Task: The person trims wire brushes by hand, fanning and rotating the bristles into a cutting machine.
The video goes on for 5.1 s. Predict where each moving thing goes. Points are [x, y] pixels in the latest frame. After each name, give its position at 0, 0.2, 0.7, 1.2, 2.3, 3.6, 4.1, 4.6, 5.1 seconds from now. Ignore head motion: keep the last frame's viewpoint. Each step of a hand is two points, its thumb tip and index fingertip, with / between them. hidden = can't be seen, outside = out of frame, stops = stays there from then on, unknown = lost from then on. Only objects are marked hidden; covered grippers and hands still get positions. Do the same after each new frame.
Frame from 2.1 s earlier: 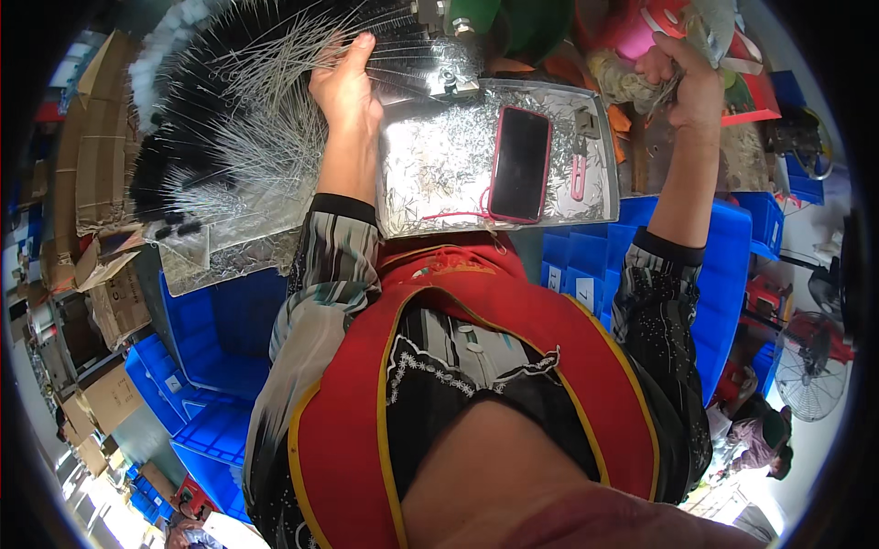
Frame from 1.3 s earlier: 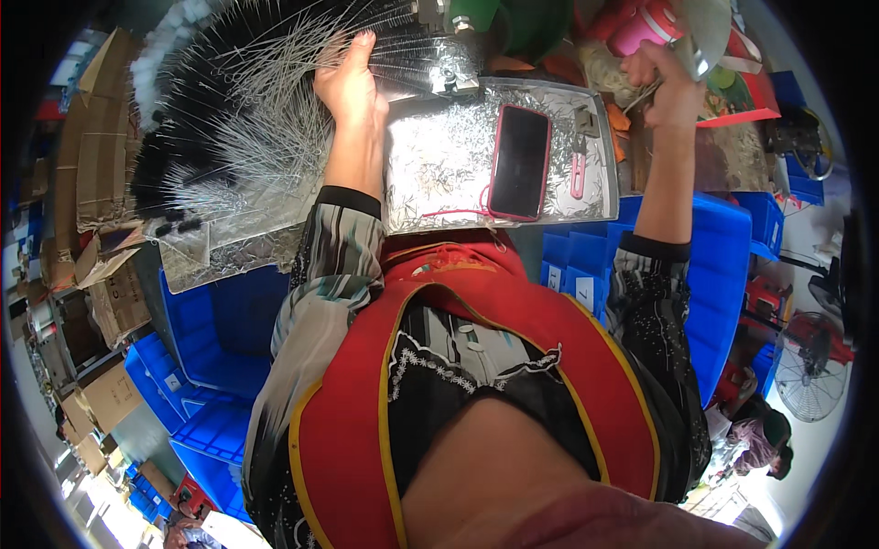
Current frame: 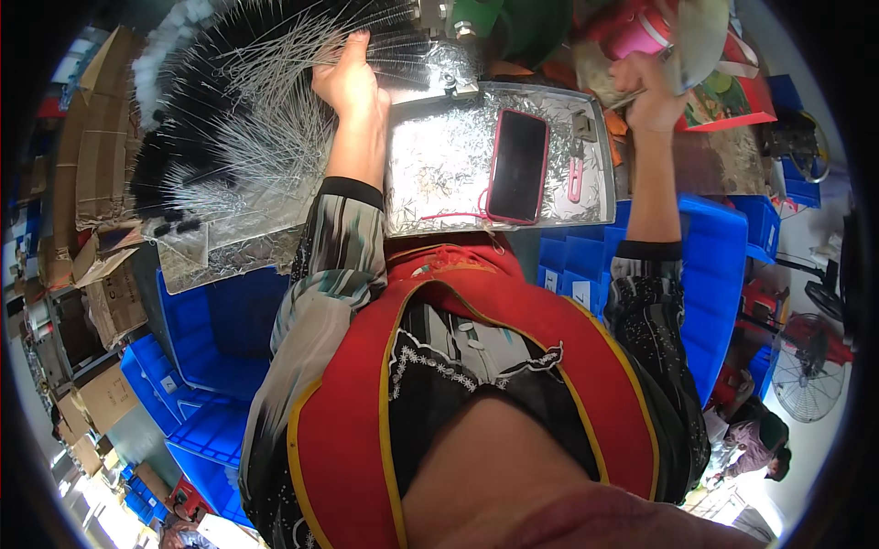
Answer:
bunch of black wire brushes: [336, 51] [337, 45] [331, 45] [342, 41] [345, 38] [330, 35] stops
cloth-wrapped cutting machine lever: [676, 62] [689, 59] [689, 47] [691, 47] [682, 56] [685, 50] [689, 46] [685, 46] [675, 54]
left hand: [364, 32]/[348, 28] [367, 29]/[352, 28] [360, 29]/[351, 30] [394, 38]/[380, 31] [383, 30]/[379, 24] [356, 20]/[353, 25] [357, 20]/[353, 24] [348, 20]/[342, 25] [353, 16]/[345, 21]
right hand: [640, 52]/[638, 67] [650, 46]/[651, 63] [664, 30]/[667, 50] [657, 38]/[664, 61] [648, 51]/[646, 65] [653, 39]/[660, 64] [656, 41]/[658, 58] [656, 41]/[661, 68] [645, 56]/[641, 57]

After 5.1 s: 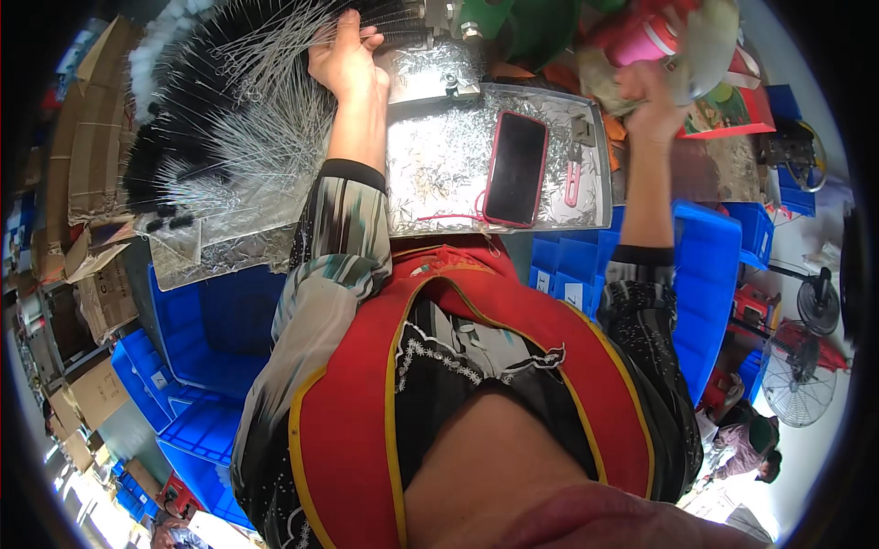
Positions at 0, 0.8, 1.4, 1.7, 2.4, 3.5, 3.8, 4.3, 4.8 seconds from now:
bunch of black wire brushes: [330, 30] [323, 30] outside [268, 2] outside [186, 344] [283, 289] [265, 290] [265, 290]
left hand: [355, 11]/[346, 17] [341, 68]/[341, 54] [305, 136]/[311, 122] [307, 132]/[312, 122] [131, 202]/[142, 152] [217, 325]/[213, 330] [296, 293]/[289, 294] [233, 306]/[221, 310] [246, 215]/[231, 200]
right hand: [651, 65]/[647, 66] [350, 67]/[336, 74] outside outside [193, 56]/[187, 35] [192, 458]/[160, 436] [244, 405]/[219, 369] [357, 122]/[370, 101] [327, 94]/[357, 88]

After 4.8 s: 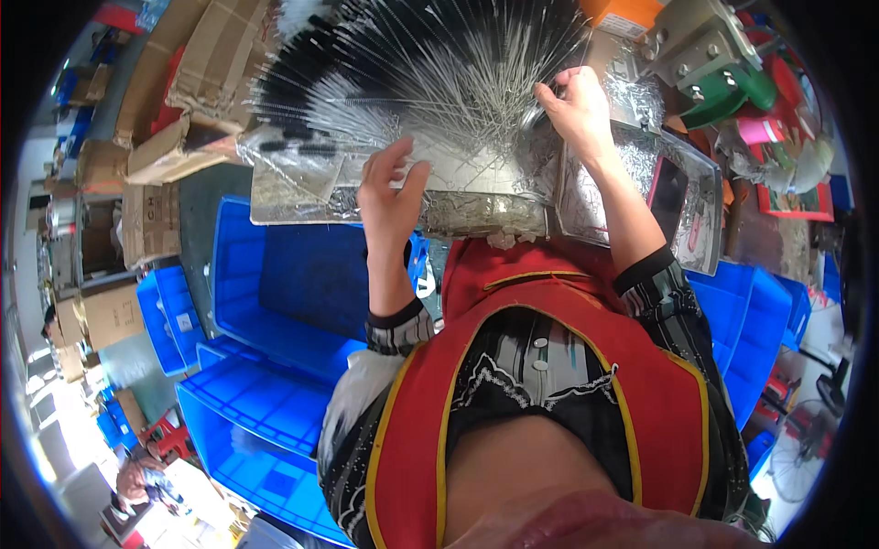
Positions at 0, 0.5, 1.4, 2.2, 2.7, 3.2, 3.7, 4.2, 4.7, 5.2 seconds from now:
bunch of black wire brushes: hidden [450, 77] [434, 43] [406, 49] [401, 54] [352, 69] [430, 81] [478, 94] [491, 91] [488, 97]
left hand: [418, 165]/[403, 144] [442, 106]/[380, 100] [470, 61]/[445, 47] [421, 59]/[415, 51] [439, 63]/[426, 56] [389, 75]/[397, 64] [456, 99]/[476, 86] [500, 111]/[524, 106] [515, 110]/[523, 107] [515, 111]/[521, 107]
right hand: [539, 84]/[560, 91] [494, 90]/[516, 77] [485, 116]/[475, 88] [479, 80]/[468, 69] [482, 59]/[462, 47] [479, 64]/[466, 56] [478, 92]/[490, 102] [527, 117]/[523, 111] [535, 120]/[541, 100] [539, 107]/[549, 108]

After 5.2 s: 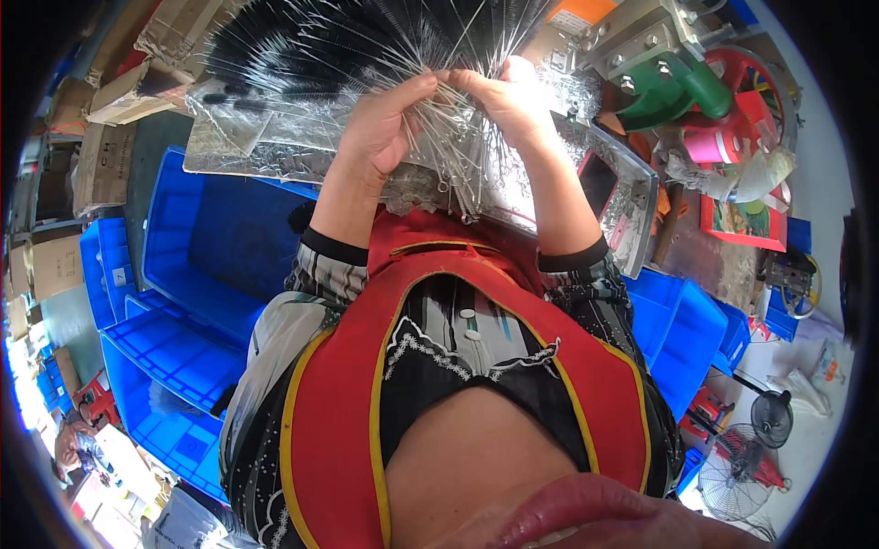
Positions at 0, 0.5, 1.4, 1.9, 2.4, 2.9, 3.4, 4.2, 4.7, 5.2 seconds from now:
bunch of black wire brushes: [405, 66] [392, 76] [268, 137] [341, 82] [368, 50] [344, 68] [376, 86] [337, 92] [285, 111] [289, 108]
left hand: [427, 79]/[435, 77] [447, 89]/[446, 83] [362, 99]/[344, 87] [367, 107]/[365, 99] [379, 86]/[402, 81] [399, 91]/[400, 79] [393, 131]/[386, 111] [393, 134]/[388, 117] [357, 119]/[357, 109] [362, 125]/[358, 113]
right hand: [453, 78]/[467, 82] [446, 84]/[460, 82] [470, 86]/[458, 82] [438, 107]/[436, 100] [414, 92]/[410, 70] [485, 66]/[488, 40] [465, 34]/[465, 12] [358, 132]/[384, 90] [587, 185]/[613, 189] [568, 200]/[596, 219]

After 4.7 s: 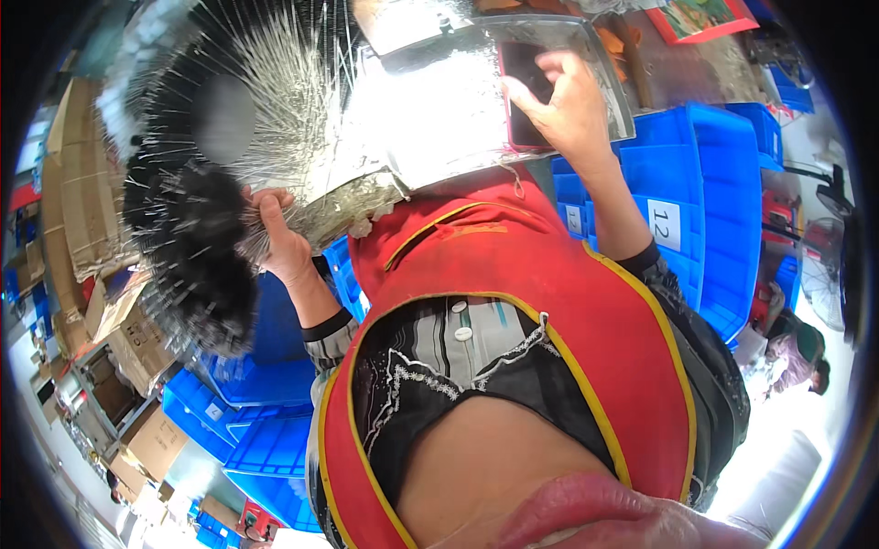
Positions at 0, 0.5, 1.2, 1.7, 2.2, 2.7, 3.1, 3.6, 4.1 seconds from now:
bunch of black wire brushes: [213, 240] [217, 230] [221, 228] [261, 235] [295, 219] [243, 166] [365, 166] [369, 171] [349, 170]
left hand: [269, 195]/[264, 186] [280, 192]/[269, 185] [280, 194]/[273, 184] [314, 177]/[309, 165] [331, 182]/[331, 175] [348, 210]/[348, 210] [372, 226]/[369, 229] [300, 199]/[317, 181] [333, 155]/[332, 143]
right hand: [508, 86]/[539, 69] [510, 107]/[552, 104] [508, 111]/[545, 102] [354, 195]/[358, 151] [334, 166]/[354, 115] [384, 266]/[341, 227] [395, 239]/[369, 214] [397, 192]/[402, 168] [388, 198]/[374, 160]

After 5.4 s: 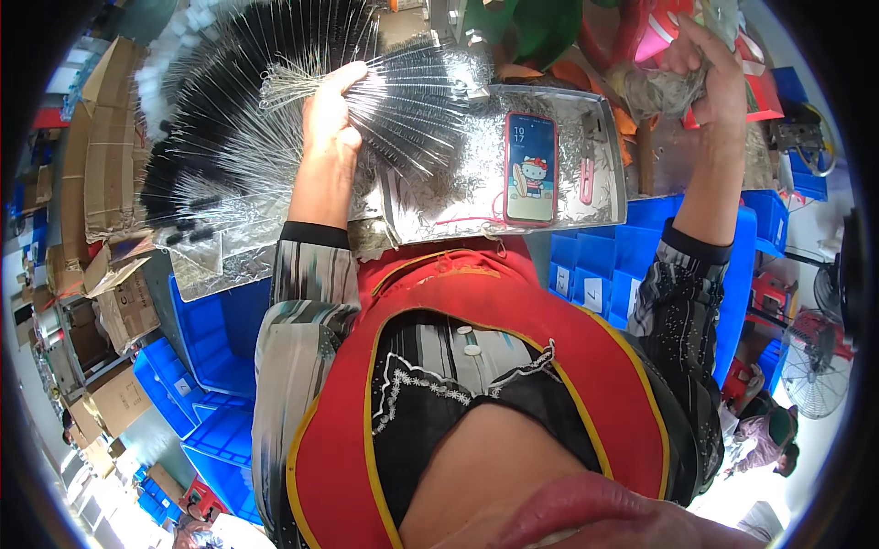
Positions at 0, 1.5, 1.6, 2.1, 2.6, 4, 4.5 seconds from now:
cloth-wrapped cutting machine lever: [700, 52] [701, 45] [700, 48] [698, 50] [696, 53] [689, 66] [691, 60]
right hand: [687, 26]/[695, 52] [681, 27]/[695, 55] [676, 37]/[684, 61] [675, 36]/[687, 65] [667, 50]/[675, 80] [653, 59]/[649, 71] [654, 59]/[653, 72]

